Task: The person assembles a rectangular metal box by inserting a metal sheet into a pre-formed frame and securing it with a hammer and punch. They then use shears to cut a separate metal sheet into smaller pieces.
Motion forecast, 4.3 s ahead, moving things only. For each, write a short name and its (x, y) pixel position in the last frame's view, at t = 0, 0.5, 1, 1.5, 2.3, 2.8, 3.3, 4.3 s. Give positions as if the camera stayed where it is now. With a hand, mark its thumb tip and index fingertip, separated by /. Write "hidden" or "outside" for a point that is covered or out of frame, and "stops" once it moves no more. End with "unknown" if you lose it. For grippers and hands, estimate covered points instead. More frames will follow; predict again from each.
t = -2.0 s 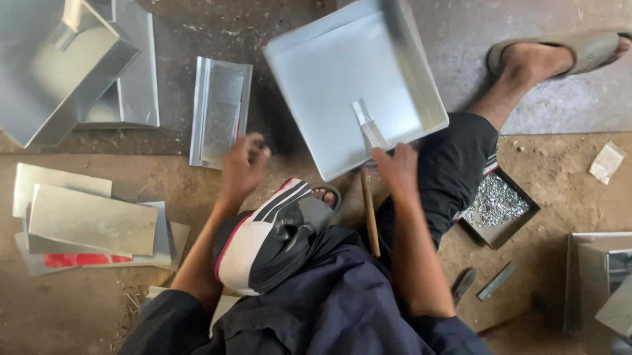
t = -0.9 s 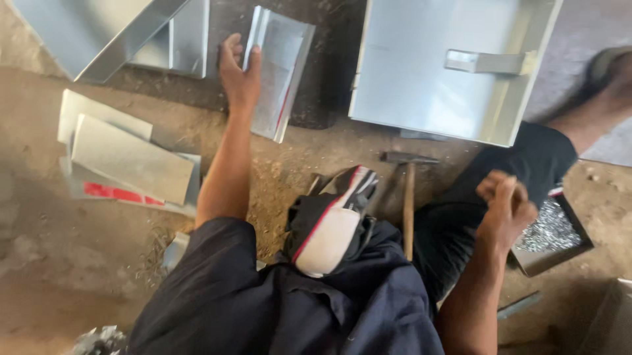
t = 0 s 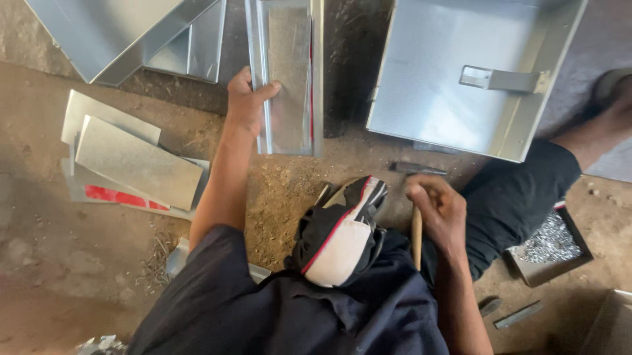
metal sheet with folded edges: (284, 74) (428, 119) (445, 194) (521, 172) (462, 67) stops
left hand: (282, 83)/(274, 72) (411, 120)/(412, 94) (426, 226)/(497, 194) (440, 140)/(469, 117) (461, 37)/outside (456, 43)/outside (468, 54)/(470, 3) (480, 73)/(489, 51)
right hand: (414, 188)/(415, 180) (436, 134)/(440, 148) (488, 215)/(497, 200) (527, 263)/(501, 199) (451, 100)/(461, 98) (445, 102)/(465, 100) (444, 100)/(472, 95) (453, 102)/(477, 105)

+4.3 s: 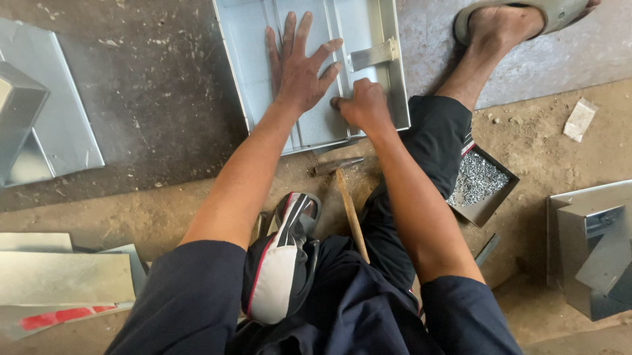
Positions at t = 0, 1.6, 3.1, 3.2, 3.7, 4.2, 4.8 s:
square open metal box: (311, 64) (311, 64) (311, 64) (311, 64) (301, 98) (306, 89) (309, 102)
metal sheet with folded edges: (311, 71) (303, 95) stops
steel punch: hidden hidden (271, 167) (288, 160) (285, 170) (311, 163) (308, 159)
left hand: (339, 67)/(338, 44) (287, 105)/(278, 84) (286, 171)/(285, 150) (299, 167)/(298, 143) (309, 157)/(311, 147) (304, 157)/(315, 145) (298, 155)/(312, 144)
right hand: (332, 99)/(354, 93) (484, 148)/(480, 144) unknown

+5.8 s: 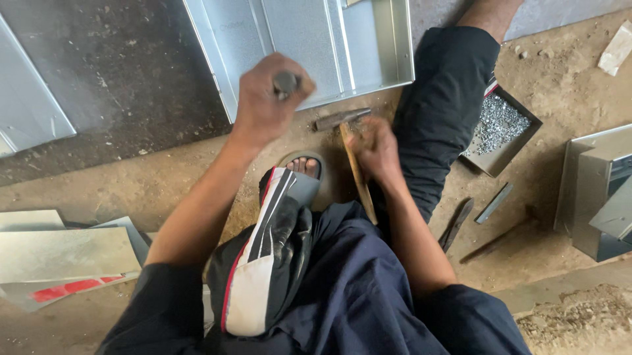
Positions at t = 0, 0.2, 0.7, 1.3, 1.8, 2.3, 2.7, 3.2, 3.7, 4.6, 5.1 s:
square open metal box: (301, 35) (301, 35) (301, 35) (301, 35) (301, 35) (301, 35) (301, 35) (301, 35) (301, 35) (301, 35) outside
wooden-handled hammer: (354, 158) (352, 156) (403, 155) (459, 107) (399, 117) (397, 115) (381, 138) (369, 156) (360, 158) stops
steel punch: (284, 84) (311, 32) (346, 76) (348, 60) (344, 87) (350, 80) (356, 80) (342, 59) (344, 57) (285, 72) (275, 125)
left hand: (315, 89)/(306, 85) (329, 52)/(324, 32) (350, 87)/(357, 71) (353, 76)/(356, 63) (347, 78)/(356, 79) (348, 72)/(359, 75) (350, 72)/(362, 70) (347, 78)/(348, 56) (346, 74)/(348, 61) (290, 63)/(290, 57) (277, 121)/(283, 114)
right hand: (350, 136)/(365, 123) (341, 163)/(352, 166) (389, 184)/(399, 186) (435, 156)/(421, 170) (402, 153)/(402, 167) (424, 146)/(420, 166) (455, 170)/(445, 189) (384, 160)/(397, 153) (520, 159)/(521, 151) (492, 139)/(495, 142) (515, 144)/(511, 141)

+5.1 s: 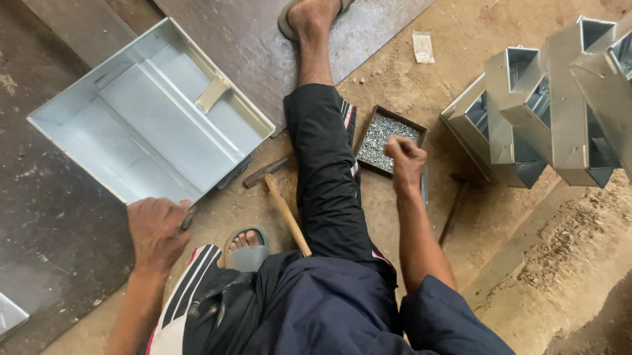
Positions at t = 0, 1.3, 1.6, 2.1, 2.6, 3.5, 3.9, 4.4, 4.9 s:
square open metal box: (153, 118) (206, 140) (197, 145) (213, 141) (208, 144) (180, 136) stops
wooden-handled hammer: (282, 205) (282, 205) (282, 205) (282, 205) (282, 205) (277, 204) (294, 199) (263, 182) (284, 187)
steel punch: (188, 219) (220, 204) (210, 200) (219, 208) (225, 213) (212, 168) (224, 169) (238, 172) (239, 175)
left hand: (189, 215)/(189, 208) (221, 193)/(214, 191) (211, 195)/(204, 189) (217, 195)/(215, 198) (227, 203)/(220, 199) (209, 168)/(221, 161) (219, 173)/(226, 170) (230, 167)/(231, 173) (228, 171)/(234, 173)
right hand: (388, 140)/(385, 139) (244, 184)/(243, 179) (238, 180)/(239, 169) (262, 163)/(256, 151) (262, 161)/(259, 152) (262, 184)/(270, 169) (297, 221)/(308, 220) (288, 199)/(298, 206) (295, 200)/(306, 210)

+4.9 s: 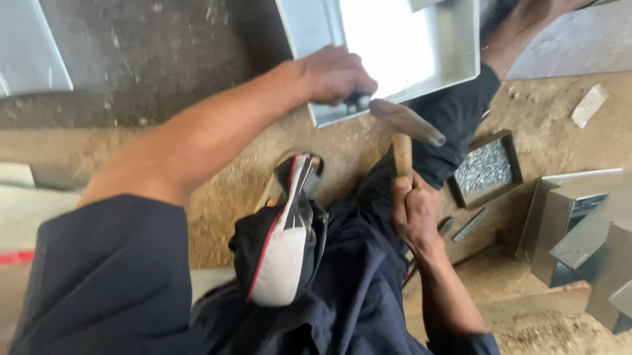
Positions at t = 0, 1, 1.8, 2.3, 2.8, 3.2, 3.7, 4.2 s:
square open metal box: (380, 39) (380, 39) (387, 7) (378, 17) (402, 31) (381, 31) (359, 14) (359, 14)
wooden-handled hammer: (403, 153) (419, 140) (357, 153) (355, 162) stops
steel punch: (358, 102) (363, 94) (375, 85) outside (278, 117) (274, 85) (226, 117) (280, 120)
left hand: (351, 89)/(356, 97) (357, 88)/(365, 90) (376, 102)/(376, 81) outside (299, 99)/(283, 74) (286, 71)/(273, 24) (248, 96)/(246, 81) (301, 111)/(302, 100)
right hand: (400, 171)/(398, 184) (433, 176)/(429, 194) (347, 174)/(349, 173) (447, 158)/(452, 151) (398, 106)/(392, 118) (376, 106)/(370, 121) (486, 154)/(494, 156) (464, 143)/(465, 147)

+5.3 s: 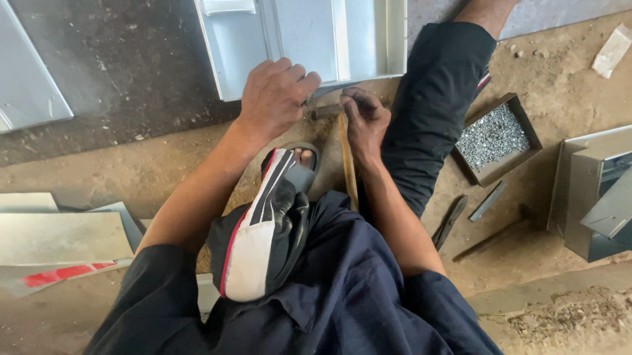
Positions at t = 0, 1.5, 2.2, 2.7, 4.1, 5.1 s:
square open metal box: (301, 30) (299, 24) (299, 24) (299, 24) (299, 24) (351, 13)
wooden-handled hammer: (347, 150) (385, 155) (394, 109) (573, 159) (350, 144) (350, 144)
steel punch: (304, 101) (348, 67) (354, 75) (355, 64) (273, 117) hidden
left hand: (301, 88)/(308, 82) (349, 74)/(360, 58) (347, 68)/(361, 70) (353, 64)/(361, 61) (307, 113)/(309, 116) (310, 90)/(312, 84)
right hand: (347, 99)/(348, 93) (374, 186)/(384, 183) (401, 153)/(399, 163) (487, 177)/(473, 163) (475, 135)/(487, 129) (368, 111)/(367, 106)

